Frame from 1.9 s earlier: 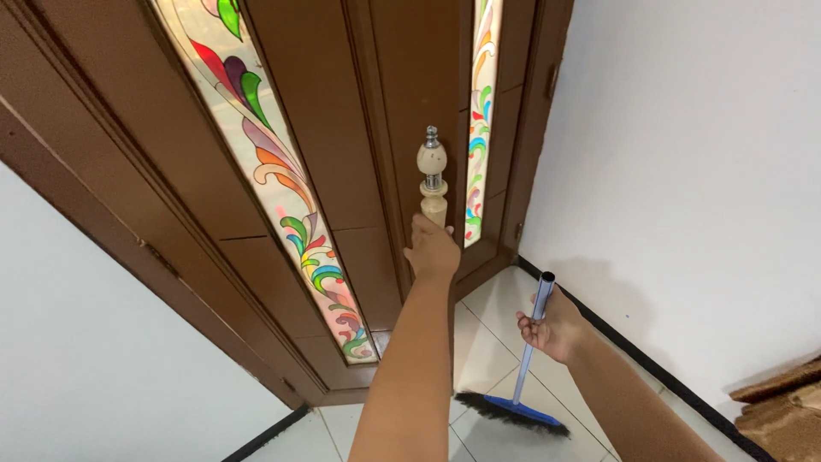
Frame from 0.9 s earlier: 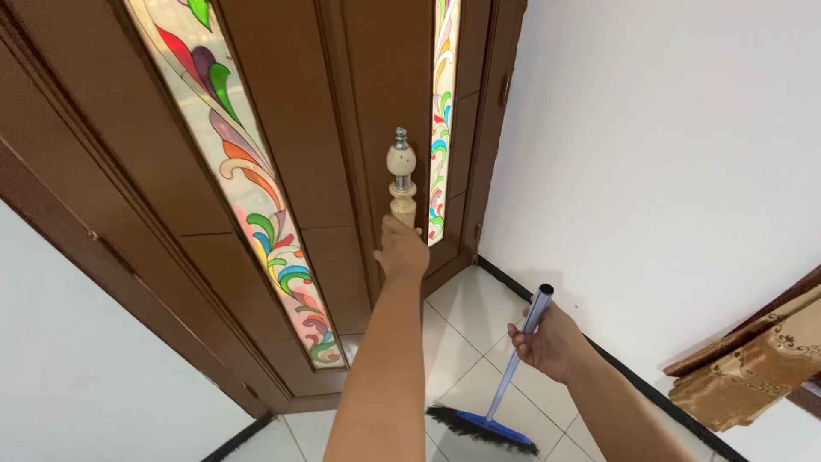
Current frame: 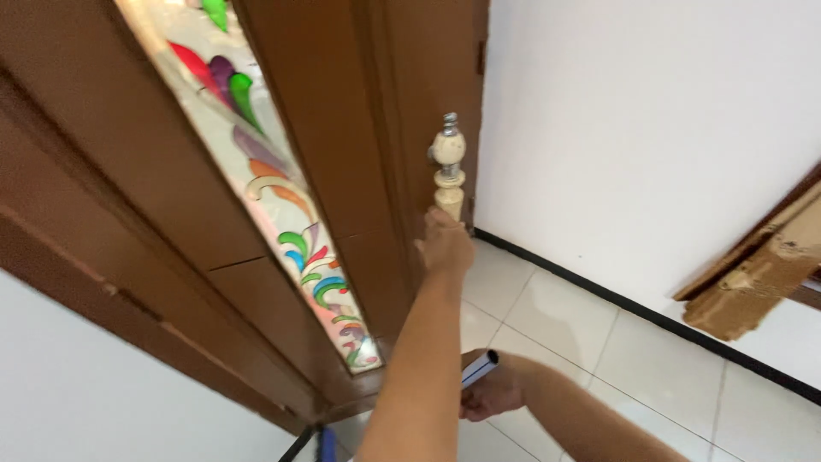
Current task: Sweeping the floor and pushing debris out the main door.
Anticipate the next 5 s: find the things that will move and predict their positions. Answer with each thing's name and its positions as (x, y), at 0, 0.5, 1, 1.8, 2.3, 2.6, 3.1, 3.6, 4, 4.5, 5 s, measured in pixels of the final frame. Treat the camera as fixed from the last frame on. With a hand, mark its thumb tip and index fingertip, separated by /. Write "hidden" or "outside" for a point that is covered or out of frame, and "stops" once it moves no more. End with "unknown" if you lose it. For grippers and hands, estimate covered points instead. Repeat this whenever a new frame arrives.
blue broom with black bristles: (470, 375) (521, 410) (568, 421) (587, 377) (587, 332) (549, 334) (534, 337) (537, 340) (549, 316) (563, 319) (567, 314)
brown door with stained glass panel: (301, 193) (316, 208) (330, 227) (336, 226) (323, 207) (305, 193) (316, 188) (314, 194) (317, 184) (321, 188) (324, 181)
left hand: (459, 222)/(431, 206) (459, 217)/(428, 196) (460, 213)/(424, 193) (464, 213)/(427, 194) (458, 219)/(431, 201) (453, 222)/(436, 210) (455, 229)/(431, 205) (456, 226)/(433, 204) (454, 147)/(418, 120) (452, 145)/(433, 114) (451, 146)/(431, 115)
right hand: (450, 372)/(450, 390) (608, 362)/(602, 367) (666, 434)/(645, 435) (656, 420)/(641, 403) (639, 362)/(640, 365) (552, 338)/(552, 345) (552, 349)/(548, 353) (561, 352)/(553, 357) (581, 272)/(573, 279) (583, 285)/(592, 298) (589, 279)/(585, 290)

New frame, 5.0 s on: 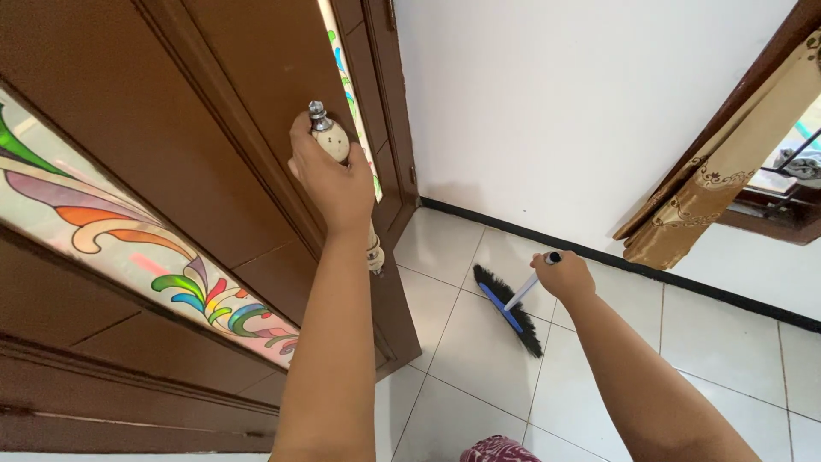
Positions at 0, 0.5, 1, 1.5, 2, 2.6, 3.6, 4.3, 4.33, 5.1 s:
left hand: (349, 146)/(313, 113) (350, 146)/(317, 112) (350, 145)/(315, 111) (348, 145)/(313, 111) (348, 145)/(313, 109) (349, 144)/(316, 110) (351, 143)/(316, 110) (353, 143)/(319, 110) (353, 143)/(319, 110) (369, 145)/(343, 108)
right hand: (535, 257)/(533, 267) (547, 248)/(543, 259) (555, 247)/(550, 258) (559, 248)/(554, 259) (561, 248)/(556, 260) (561, 249)/(556, 261) (563, 255)/(557, 264) (564, 258)/(558, 267) (564, 258)/(558, 267) (552, 261)/(549, 272)

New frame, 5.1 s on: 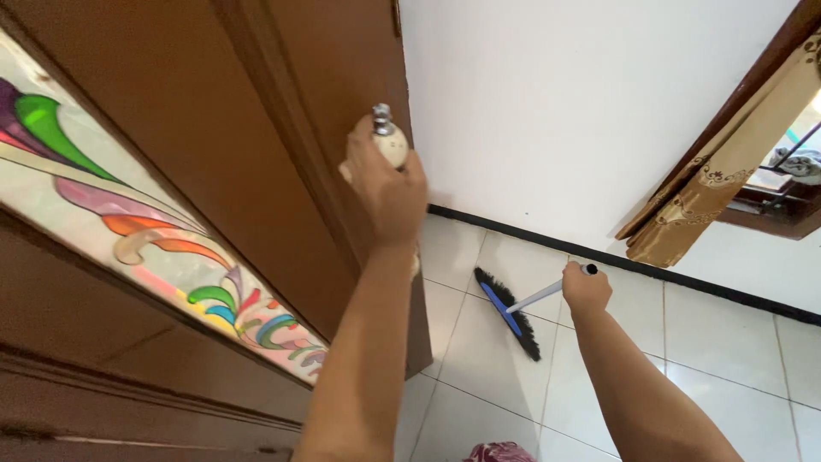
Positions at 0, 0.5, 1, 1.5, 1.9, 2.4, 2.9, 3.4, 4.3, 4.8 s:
blue broom with black bristles: (527, 302) (448, 304) (471, 301) (454, 332) (460, 315) (459, 312) (478, 314) (477, 316) (465, 294) (477, 317)
brown door with stained glass panel: (224, 225) (178, 201) (166, 175) (173, 167) (175, 161) (175, 169) (201, 170) (206, 166) (225, 131) (196, 137)
left hand: (402, 156)/(378, 120) (413, 175)/(390, 131) (398, 171)/(369, 127) (393, 173)/(364, 128) (394, 169)/(361, 121) (392, 171)/(360, 125) (406, 161)/(368, 111) (397, 170)/(357, 121) (395, 126)/(363, 79) (390, 130)/(357, 83)
right hand: (570, 264)/(567, 275) (494, 279)/(491, 284) (513, 268)/(510, 281) (509, 298)/(503, 308) (505, 302)/(498, 308) (506, 290)/(502, 298) (507, 296)/(503, 309) (525, 289)/(519, 306) (500, 246)/(511, 254) (514, 245)/(526, 251)

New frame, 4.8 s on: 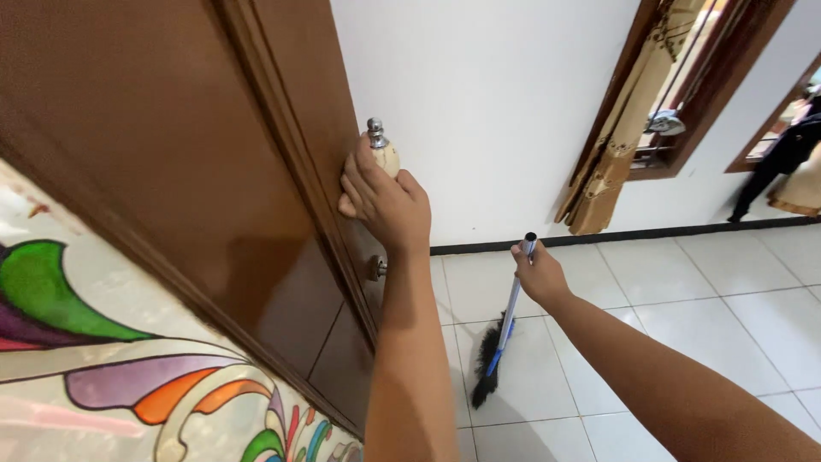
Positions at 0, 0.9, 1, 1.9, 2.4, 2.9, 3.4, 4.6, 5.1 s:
blue broom with black bristles: (505, 327) (527, 302) (529, 295) (528, 254) (499, 286) (467, 224) (472, 265) (478, 270) (500, 282)
brown door with stained glass panel: (186, 244) (278, 283) (288, 282) (307, 284) (313, 266) (362, 254) (387, 267) (407, 280) (431, 269)
left hand: (395, 175)/(363, 137) (409, 172)/(380, 140) (413, 171)/(386, 139) (425, 180)/(401, 147) (411, 177)/(383, 145) (385, 174)/(350, 151) (396, 177)/(357, 154) (423, 185)/(383, 159) (435, 188)/(404, 164)
right hand: (513, 247)/(519, 250) (511, 249)/(495, 252) (516, 241)/(499, 247) (528, 233)/(529, 236) (513, 275)/(511, 283) (501, 233)/(503, 235) (510, 257)/(515, 256) (512, 227)/(517, 225) (511, 247)/(520, 244)

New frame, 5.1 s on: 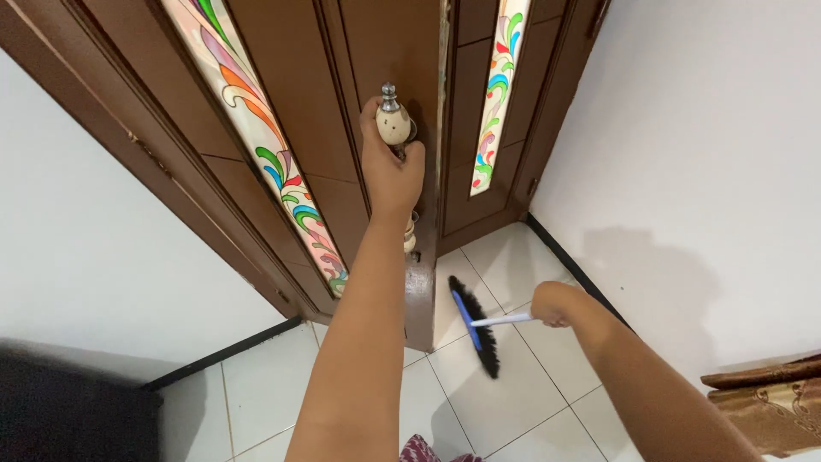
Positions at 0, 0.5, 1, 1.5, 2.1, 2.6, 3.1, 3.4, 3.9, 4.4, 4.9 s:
blue broom with black bristles: (491, 321) (497, 308) (498, 338) (399, 416) (406, 451) (501, 417) (505, 372) (552, 378) (430, 384) (463, 333) (420, 284)
brown door with stained glass panel: (318, 167) (315, 178) (305, 178) (276, 202) (283, 213) (291, 207) (303, 258) (287, 295) (197, 336) (146, 324) (138, 266)
left hand: (409, 145)/(385, 99) (406, 147)/(378, 102) (400, 153)/(377, 99) (390, 168)/(359, 117) (390, 179)/(356, 127) (362, 189)/(331, 134) (329, 212)/(284, 166) (283, 272)/(237, 231) (179, 371)/(152, 374) (137, 384)/(105, 379) (163, 346)/(125, 326)
right hand: (538, 319)/(549, 328) (585, 310)/(591, 318) (587, 336)/(586, 329) (468, 413)/(452, 393) (502, 439)/(490, 438) (593, 411)/(598, 406) (605, 370)/(601, 363) (665, 373)/(668, 378) (505, 394)/(508, 397) (507, 322)/(513, 325) (469, 261)/(474, 259)

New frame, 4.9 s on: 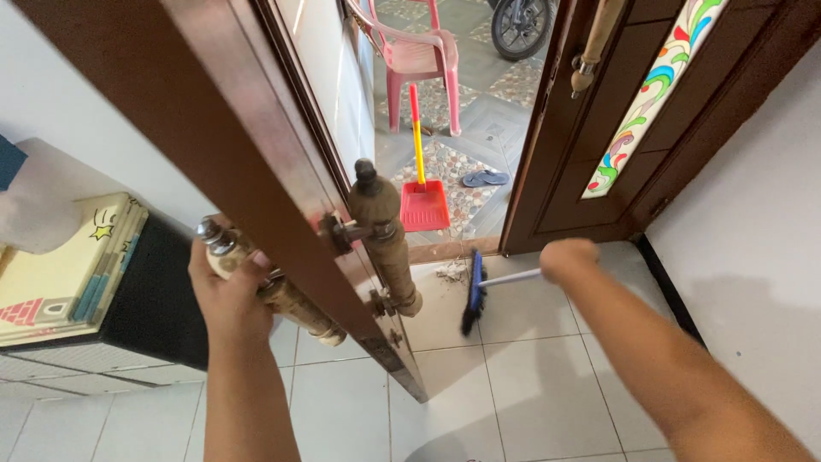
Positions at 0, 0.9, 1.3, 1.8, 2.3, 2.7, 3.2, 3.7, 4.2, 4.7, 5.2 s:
blue broom with black bristles: (495, 281) (513, 240) (494, 285) (518, 288) (506, 342) (508, 366) outside outside outside outside outside
brown door with stained glass panel: (263, 180) (266, 194) (267, 193) (390, 149) (393, 106) (401, 75) (416, 56) (438, 31) (436, 16) (453, 36) (453, 36)
left hand: (263, 254)/(241, 227) (255, 254)/(237, 222) (259, 248)/(240, 221) (410, 206)/(384, 175) (492, 152)/(484, 98) (519, 134)/(517, 73) (548, 113)/(540, 51) (557, 122)/(556, 57) (557, 127)/(556, 67) (544, 130)/(545, 68) (549, 124)/(547, 61)
right hand: (556, 275)/(562, 276) (569, 233)/(569, 234) (539, 269)/(541, 266) (592, 276)/(593, 284) (590, 328)/(591, 333) (624, 369)/(628, 373) outside outside outside outside outside

